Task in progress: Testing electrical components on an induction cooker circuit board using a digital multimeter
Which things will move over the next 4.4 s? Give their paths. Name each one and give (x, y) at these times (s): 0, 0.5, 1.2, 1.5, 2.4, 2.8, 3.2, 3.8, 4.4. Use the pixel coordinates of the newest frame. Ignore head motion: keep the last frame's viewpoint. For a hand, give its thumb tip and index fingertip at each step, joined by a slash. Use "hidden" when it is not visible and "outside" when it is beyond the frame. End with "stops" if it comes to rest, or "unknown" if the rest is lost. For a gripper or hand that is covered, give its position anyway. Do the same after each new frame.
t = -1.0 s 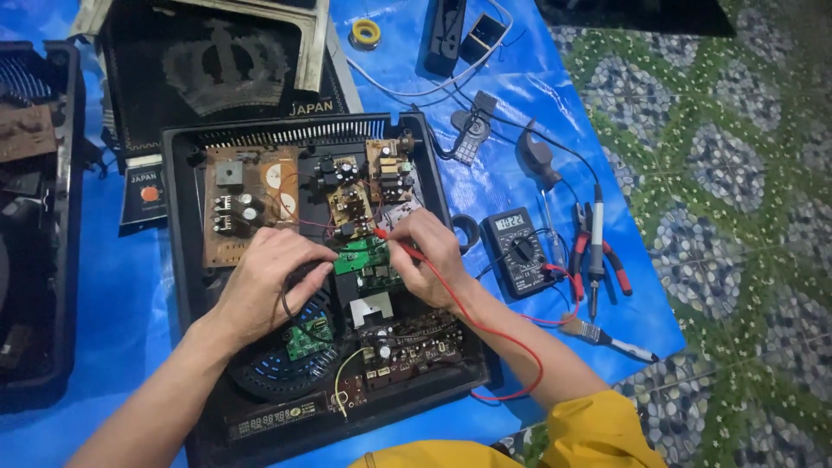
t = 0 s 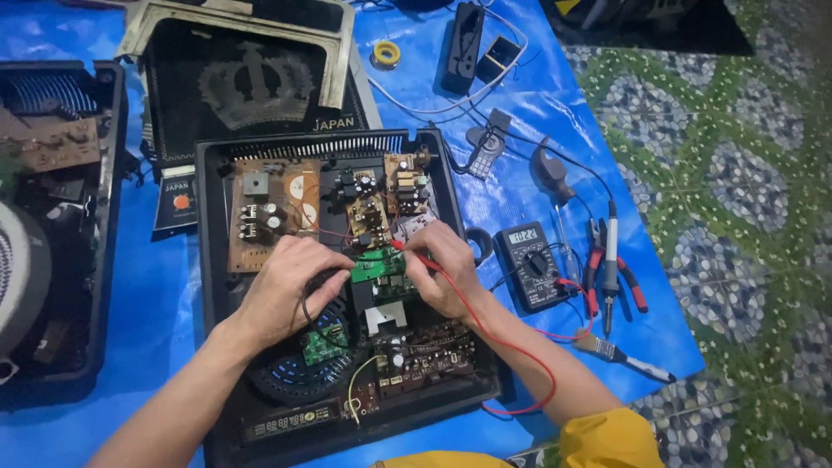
red multimeter probe: (412, 252) (411, 250) (406, 248) (407, 242) (421, 279) (413, 279) (414, 276) (422, 270) (423, 269)
black multimeter probe: (330, 272) (326, 274) (326, 276) (325, 275) (330, 306) (335, 297) stops
left hand: (350, 275)/(353, 268) (349, 276)/(352, 269) (349, 277)/(352, 270) (347, 277)/(348, 271) (354, 309)/(359, 300) (355, 299)/(361, 290) stops
right hand: (405, 250)/(404, 253) (407, 247)/(403, 250) (404, 249)/(399, 246) (402, 247)/(399, 239) (417, 273)/(413, 274) (408, 278)/(403, 275) (412, 274)/(405, 272) (419, 269)/(415, 266) (420, 267)/(415, 263)

